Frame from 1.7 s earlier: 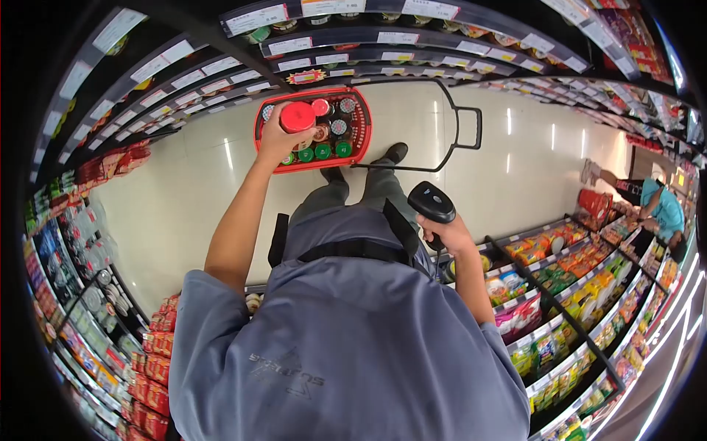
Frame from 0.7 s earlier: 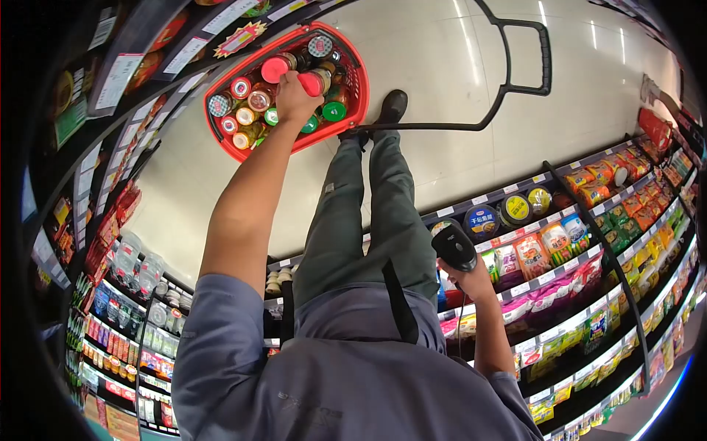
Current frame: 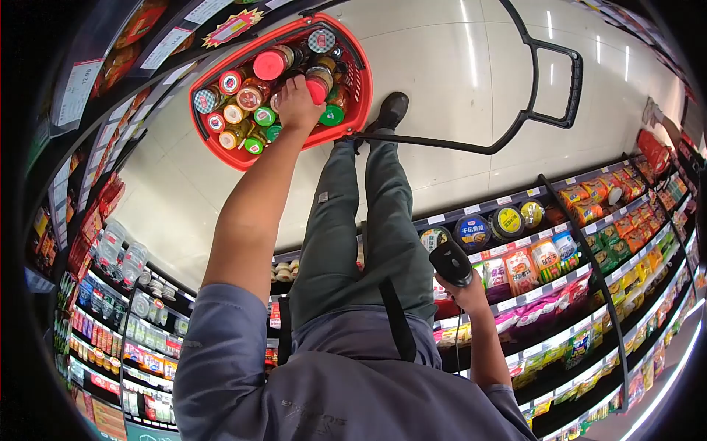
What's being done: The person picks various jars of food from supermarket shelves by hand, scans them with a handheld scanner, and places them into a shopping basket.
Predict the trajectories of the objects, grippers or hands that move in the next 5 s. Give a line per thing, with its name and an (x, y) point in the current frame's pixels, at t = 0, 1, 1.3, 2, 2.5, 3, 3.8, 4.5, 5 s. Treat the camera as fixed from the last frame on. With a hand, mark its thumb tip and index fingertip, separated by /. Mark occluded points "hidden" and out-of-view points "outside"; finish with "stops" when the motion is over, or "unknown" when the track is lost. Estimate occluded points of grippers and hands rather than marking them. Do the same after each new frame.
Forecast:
black handheld barcode scanner: (451, 263) (447, 310) (452, 295) (456, 303) (480, 279) (649, 264) hidden hidden hidden
dark jar with plain red lid: (317, 86) (317, 130) stops
left hand: (321, 102)/(303, 78) (298, 194)/(282, 178) (242, 251)/(232, 232) (247, 277)/(244, 270) (239, 264)/(231, 251) unknown
right hand: (438, 282)/(443, 273) (438, 310)/(449, 303) (438, 307)/(449, 308) (443, 316)/(454, 315) (463, 300)/(478, 287) (625, 295)/(635, 265) unknown

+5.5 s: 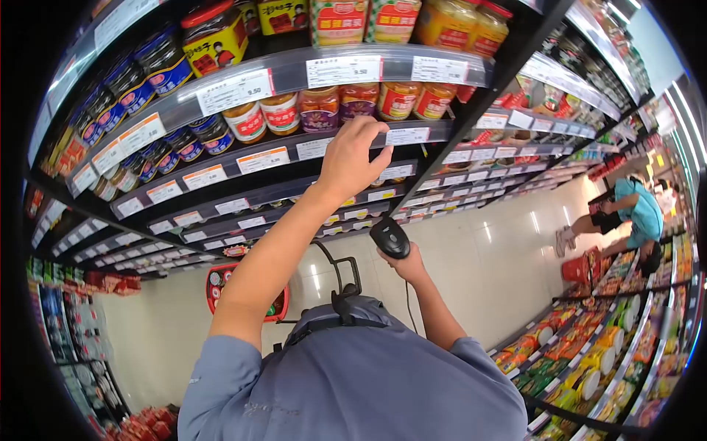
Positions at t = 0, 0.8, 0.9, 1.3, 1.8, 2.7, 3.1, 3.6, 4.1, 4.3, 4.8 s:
red shopping basket with black handle: (241, 292) (241, 292) (241, 292) (241, 292) (241, 292) (268, 295) (257, 300) (253, 300) (259, 302) (265, 300) (277, 291)
black handheld barcode scanner: (390, 238) (471, 180) (472, 181) (467, 187) (459, 192) (451, 227) (428, 255) (416, 283) (430, 269) (435, 266) (434, 262)
left hand: (388, 148)/(383, 129) (479, 106)/(458, 81) (479, 106)/(458, 82) (477, 109)/(459, 84) (479, 106)/(456, 85) (361, 273)/(347, 266) (366, 292)/(348, 291) (362, 292)/(348, 295) (373, 294)/(355, 295) (380, 293)/(361, 295) (395, 288)/(376, 288)
right hand: (378, 250)/(387, 253) (459, 193)/(458, 185) (460, 195)/(460, 187) (459, 201)/(457, 193) (452, 207)/(452, 199) (445, 242)/(447, 237) (421, 275)/(424, 265) (409, 297)/(412, 294) (424, 286)/(428, 278) (428, 284)/(432, 273) (428, 278)/(431, 270)

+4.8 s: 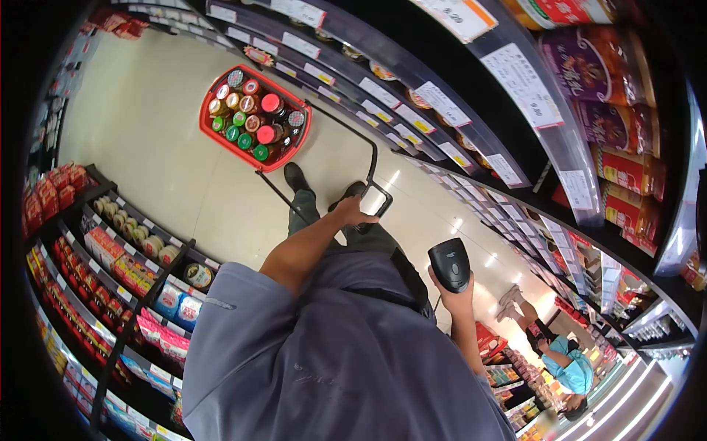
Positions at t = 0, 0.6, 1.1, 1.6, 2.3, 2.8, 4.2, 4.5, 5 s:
red shopping basket with black handle: (255, 118) (271, 124) (278, 132) (274, 140) (269, 120) stops
black handheld barcode scanner: (450, 265) (460, 270) (463, 279) (459, 284) (361, 265) (424, 265) (495, 270) (506, 273) (524, 318)
yellow-labelled jar with printed red lid: (629, 209) (629, 209) (629, 209) (629, 209) (629, 209) (629, 209) (641, 204) (632, 198) (530, 264)
left hand: (377, 223)/(357, 200) (396, 229)/(375, 206) (407, 238)/(387, 211) (380, 239)/(368, 222) (289, 198)/(281, 193) (498, 220)/(513, 193) (649, 248)/(677, 222) (640, 249)/(672, 220) (590, 318)/(596, 265)
right hand: (428, 273)/(439, 266) (438, 279)/(453, 271) (444, 287)/(453, 282) (439, 292)/(450, 287) (349, 279)/(357, 272) (406, 279)/(418, 268) (482, 281)/(485, 275) (492, 284)/(496, 277) (505, 323)/(519, 310)

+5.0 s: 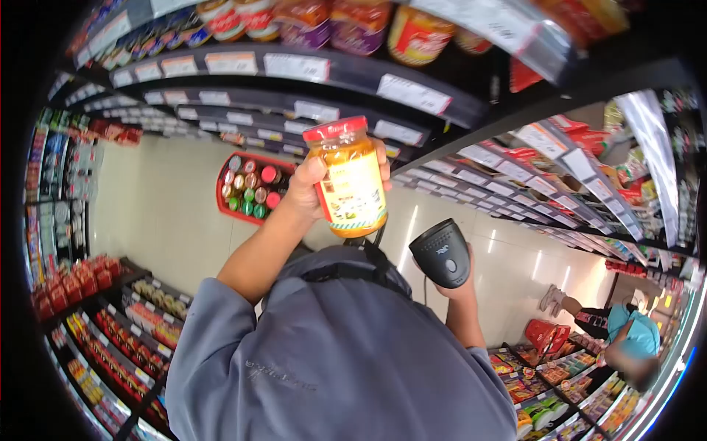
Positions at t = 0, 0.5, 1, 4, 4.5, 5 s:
black handheld barcode scanner: (441, 254) (300, 275) (275, 259) (282, 267) (346, 239) (393, 239)
yellow-labelled jar with printed red lid: (347, 179) (246, 233) (266, 225) (287, 208) stops
left hand: (314, 163)/(378, 136) (193, 218)/(237, 198) (234, 230)/(240, 201) (266, 272)/(265, 261) (347, 140)/(351, 106) (452, 36)/(433, 6)
right hand: (417, 265)/(427, 246) (302, 278)/(298, 261) (270, 271)/(271, 256) (282, 275)/(283, 265) (344, 260)/(352, 242) (388, 260)/(395, 238)

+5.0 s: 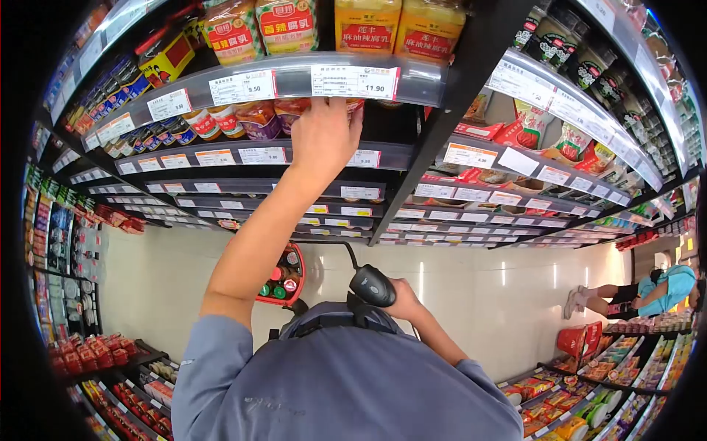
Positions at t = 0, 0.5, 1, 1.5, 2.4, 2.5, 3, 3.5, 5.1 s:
black handheld barcode scanner: (372, 287) (372, 290) (369, 297) (376, 296) (328, 320) (306, 320) (249, 305) (246, 298) (278, 325)
yellow-labelled jar with printed red lid: (351, 109) (365, 116) (365, 109) (368, 140) (237, 294) (221, 295) (182, 294) (219, 274) (272, 265)
left hand: (358, 112)/(338, 95) (372, 117)/(355, 91) (389, 109)/(353, 89) (368, 128)/(366, 110) (195, 301)/(237, 271) (184, 304)/(219, 275) (154, 303)/(173, 276) (212, 282)/(211, 260) (267, 266)/(257, 252)
right hand: (371, 304)/(374, 285) (375, 304)/(376, 290) (372, 310)/(374, 296) (377, 312)/(377, 294) (325, 344)/(316, 326) (303, 349)/(288, 318) (241, 330)/(239, 308) (236, 313)/(242, 303) (267, 334)/(276, 330)

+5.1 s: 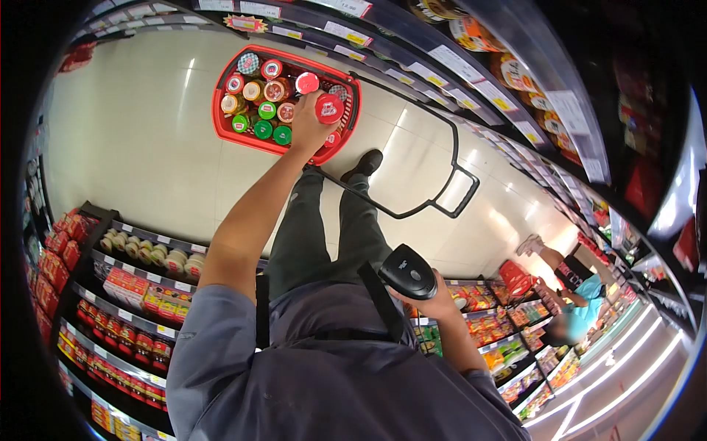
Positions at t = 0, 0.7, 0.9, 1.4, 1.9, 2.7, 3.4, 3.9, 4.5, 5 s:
black handheld barcode scanner: (408, 272) (400, 234) (418, 240) (423, 225) (451, 223) (467, 232) (471, 228) (471, 233) (482, 230) (557, 330)
purple-labelled jar with gold and red lid: (681, 126) (681, 126) (681, 126) (681, 126) (681, 126) (689, 139) hidden (687, 143) (633, 284) (534, 349)
left hand: (337, 119)/(322, 91) (283, 168)/(276, 163) (249, 178)/(242, 173) (290, 148)/(283, 136) (527, 229)/(537, 206) unknown
right hand: (390, 290)/(397, 275) (389, 246)/(398, 252) (405, 250)/(414, 258) (409, 237)/(416, 245) (436, 240)/(440, 245) (460, 243)/(463, 245) (465, 239)/(466, 243) (462, 243)/(466, 249) (474, 243)/(475, 242) (546, 344)/(549, 330)

